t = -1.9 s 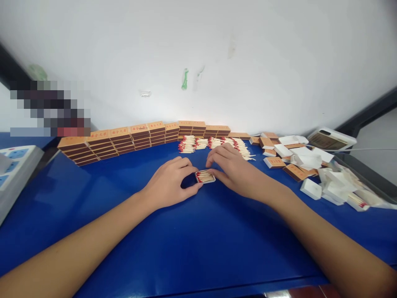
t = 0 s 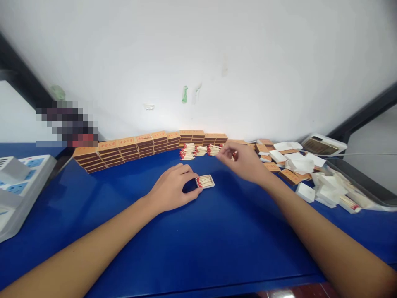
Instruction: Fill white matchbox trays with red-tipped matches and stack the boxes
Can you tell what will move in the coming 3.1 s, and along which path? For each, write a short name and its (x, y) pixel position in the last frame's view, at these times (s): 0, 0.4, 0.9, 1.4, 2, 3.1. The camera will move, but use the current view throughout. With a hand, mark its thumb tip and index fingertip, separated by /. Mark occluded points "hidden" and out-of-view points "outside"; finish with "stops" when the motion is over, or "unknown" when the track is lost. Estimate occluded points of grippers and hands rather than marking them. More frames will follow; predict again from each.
white matchbox tray: (205, 182) (205, 181) (206, 182) (205, 180) (210, 171) (209, 167)
orange matchbox sleeve: (216, 137) (219, 136) (207, 154) (189, 166) (191, 170) (193, 168)
left hand: (201, 188)/(202, 181) (201, 187)/(200, 178) (197, 173)/(193, 153) (192, 174)/(186, 158) (194, 177)/(190, 165) (195, 178)/(190, 164)
right hand: (217, 154)/(221, 156) (221, 136)/(229, 141) (210, 146)/(219, 159) (208, 189)/(207, 177) (212, 178)/(208, 168) (208, 174)/(208, 166)

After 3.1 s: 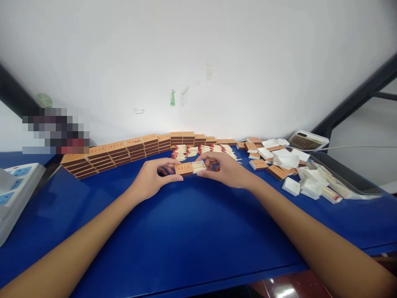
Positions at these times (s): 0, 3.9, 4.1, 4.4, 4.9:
orange matchbox sleeve: (184, 169) (164, 135) stops

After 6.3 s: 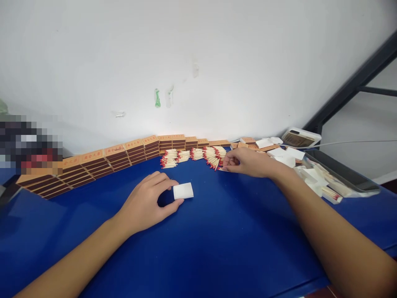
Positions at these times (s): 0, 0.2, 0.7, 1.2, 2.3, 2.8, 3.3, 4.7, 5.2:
red-tipped match: hidden (223, 170) (223, 170) (213, 171) (189, 198) (189, 199) (189, 198) hidden hidden
right hand: (223, 170)/(229, 172) (224, 170)/(228, 171) (226, 173)/(230, 173) (212, 174)/(217, 176) (223, 170)/(229, 172) (225, 169)/(230, 170) (225, 169)/(229, 170) (226, 171)/(228, 171) (222, 177)/(227, 176)

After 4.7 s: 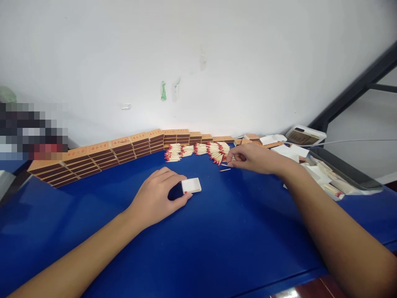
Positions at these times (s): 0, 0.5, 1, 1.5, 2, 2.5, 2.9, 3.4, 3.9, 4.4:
red-tipped match: (225, 171) (225, 167) (225, 166) (223, 168) (214, 168) (194, 186) (195, 190) (192, 188) hidden hidden
right hand: (229, 165)/(231, 166) (225, 171)/(230, 170) (226, 168)/(231, 169) (224, 170)/(228, 170) (215, 170)/(219, 171) (199, 186)/(200, 186) (210, 170)/(209, 173) (238, 154)/(240, 157) (231, 161)/(234, 163) (229, 165)/(230, 166)

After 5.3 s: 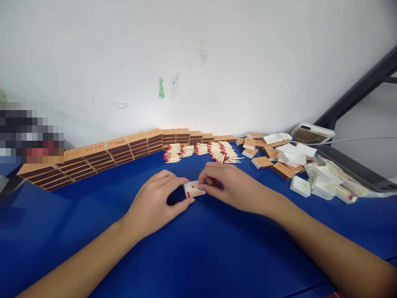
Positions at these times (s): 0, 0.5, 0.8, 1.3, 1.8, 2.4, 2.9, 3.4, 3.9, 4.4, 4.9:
red-tipped match: hidden hidden (231, 162) (230, 165) (196, 186) (196, 191) hidden hidden hidden hidden hidden
red-tipped match: hidden hidden hidden hidden hidden hidden (231, 162) (230, 161) (196, 191) hidden hidden
right hand: (200, 185)/(202, 187) (212, 173)/(214, 176) (236, 159)/(239, 161) (230, 166)/(237, 168) (199, 186)/(204, 189) (213, 173)/(213, 176) (235, 163)/(237, 163) (228, 163)/(234, 165) (200, 187)/(200, 190) (234, 159)/(237, 162) (237, 161)/(235, 163)

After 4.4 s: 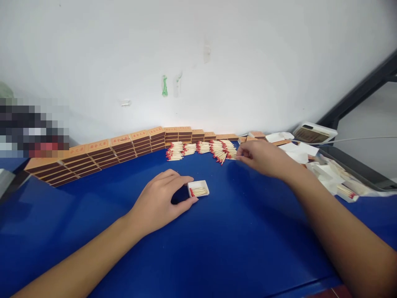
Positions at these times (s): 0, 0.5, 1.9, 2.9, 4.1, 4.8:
red-tipped match: hidden hidden (234, 160) (235, 161) (199, 188) (200, 191)
right hand: (236, 158)/(239, 160) (239, 160)/(237, 162) (236, 160)/(238, 162) (238, 162)/(243, 163) (201, 188)/(206, 191) (242, 154)/(247, 156)

